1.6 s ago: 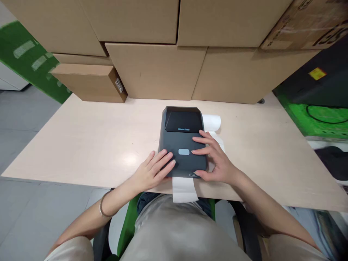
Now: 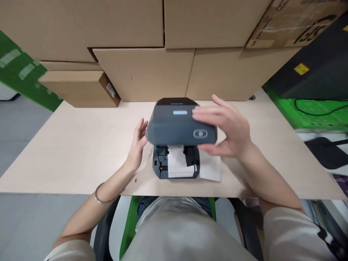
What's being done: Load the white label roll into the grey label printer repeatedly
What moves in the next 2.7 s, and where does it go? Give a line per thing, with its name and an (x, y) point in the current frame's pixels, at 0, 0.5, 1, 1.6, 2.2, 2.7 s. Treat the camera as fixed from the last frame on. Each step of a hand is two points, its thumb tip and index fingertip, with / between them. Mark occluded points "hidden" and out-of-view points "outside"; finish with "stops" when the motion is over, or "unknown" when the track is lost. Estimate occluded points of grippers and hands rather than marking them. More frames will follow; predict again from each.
grey label printer lid: (181, 123) (177, 75) stops
thin white label roll with loose tail: (178, 158) (178, 158) (178, 158) (178, 134) (230, 135) (224, 139)
left hand: (147, 135)/(144, 118) (166, 135)/(162, 117) (165, 141)/(164, 118) (160, 141)/(161, 118) stops
right hand: (195, 148)/(189, 121) (192, 27)/(198, 58) (176, 113)/(179, 116) (173, 132)/(170, 130) (222, 130)/(221, 125) (203, 130)/(198, 116)

